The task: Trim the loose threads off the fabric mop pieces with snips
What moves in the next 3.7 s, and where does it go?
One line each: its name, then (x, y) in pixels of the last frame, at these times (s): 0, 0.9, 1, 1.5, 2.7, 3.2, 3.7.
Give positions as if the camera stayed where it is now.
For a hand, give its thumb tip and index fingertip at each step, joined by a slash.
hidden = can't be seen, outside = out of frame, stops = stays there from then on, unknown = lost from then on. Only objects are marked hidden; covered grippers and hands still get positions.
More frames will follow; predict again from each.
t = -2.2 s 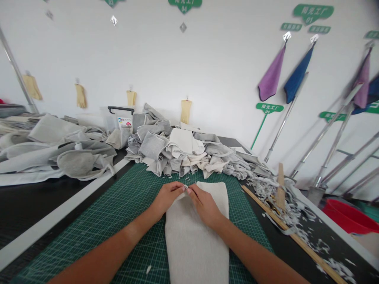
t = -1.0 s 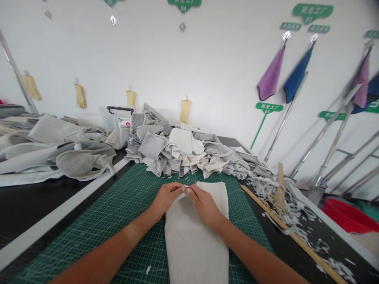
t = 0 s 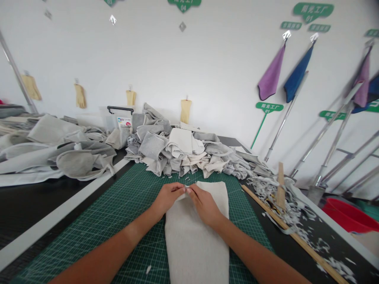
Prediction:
light grey fabric mop piece: (197, 241) (197, 240) (197, 240) (198, 237) (178, 226) (179, 228) (180, 229)
blue-handled thread snips: hidden hidden hidden (201, 187) (204, 190) (210, 190) (213, 186)
left hand: (186, 189)/(188, 191) (187, 189)/(188, 191) (187, 189)/(188, 190) (180, 183)/(181, 184) (199, 183)/(201, 174) (201, 186)/(198, 193) (200, 186)/(202, 192)
right hand: (190, 189)/(190, 197) (191, 188)/(191, 197) (192, 187)/(192, 196) (196, 185)/(195, 188) (200, 195)/(207, 198) (208, 189)/(218, 199) (210, 186)/(218, 197)

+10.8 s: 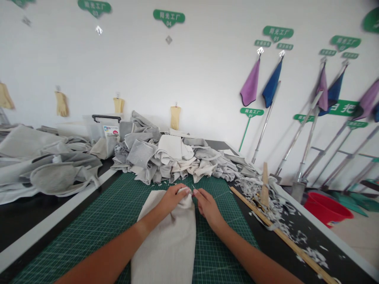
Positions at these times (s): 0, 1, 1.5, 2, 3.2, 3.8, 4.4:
light grey fabric mop piece: (167, 243) (168, 239) (169, 231) (159, 208) (174, 212) (184, 169) (200, 205)
blue-handled thread snips: hidden (194, 195) (196, 212) (203, 195) hidden (269, 160) (231, 165)
left hand: (189, 189)/(190, 193) (175, 177)/(176, 179) (148, 155)/(149, 155) (110, 140)/(112, 140) (137, 163)/(141, 164) (123, 144)/(124, 136) (214, 245)/(215, 206)
right hand: (196, 191)/(196, 199) (191, 197)/(204, 207) (193, 223)/(206, 222) (202, 200)/(213, 209) (229, 185)/(244, 200) (252, 158)/(255, 164) (213, 171)/(220, 185)

